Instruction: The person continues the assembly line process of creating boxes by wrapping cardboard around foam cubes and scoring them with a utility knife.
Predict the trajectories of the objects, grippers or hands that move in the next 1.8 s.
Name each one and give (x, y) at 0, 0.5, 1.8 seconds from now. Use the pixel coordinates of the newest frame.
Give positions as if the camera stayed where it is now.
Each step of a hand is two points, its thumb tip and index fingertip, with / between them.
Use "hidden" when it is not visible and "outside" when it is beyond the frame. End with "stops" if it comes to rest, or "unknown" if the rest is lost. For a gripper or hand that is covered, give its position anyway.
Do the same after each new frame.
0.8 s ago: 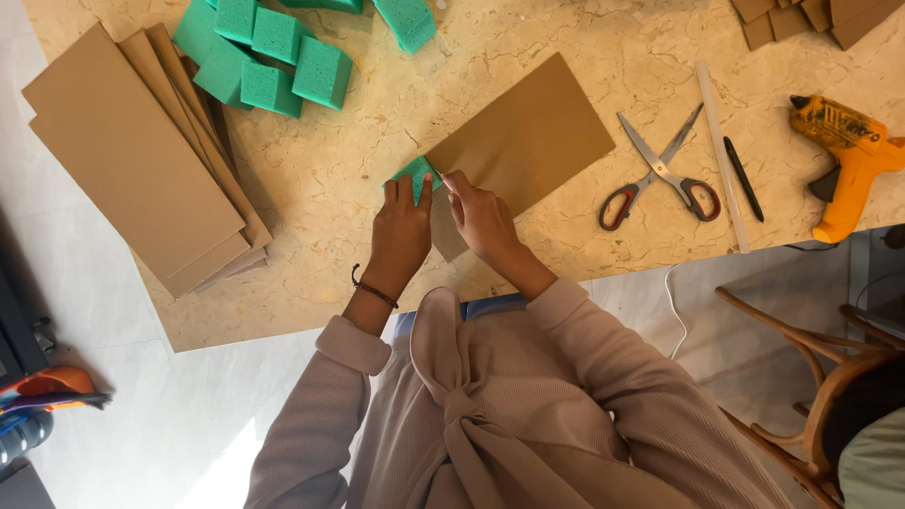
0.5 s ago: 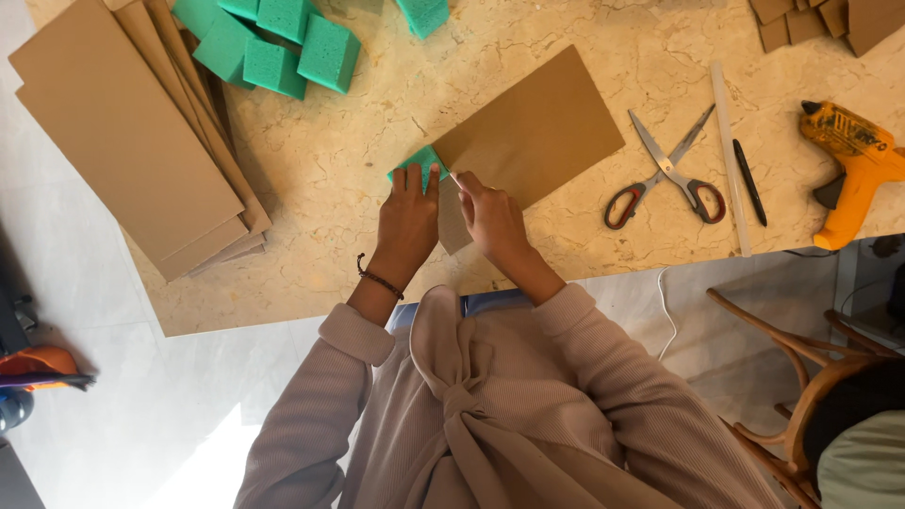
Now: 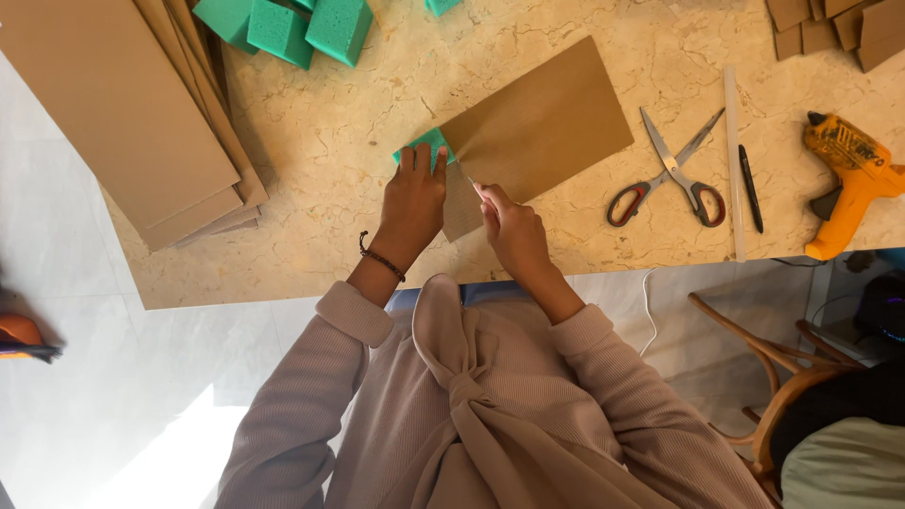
small pink utility knife: (481, 191) (490, 211) (680, 172)
right hand: (486, 216)/(479, 201) (493, 233)/(487, 218) (675, 189)/(691, 172)

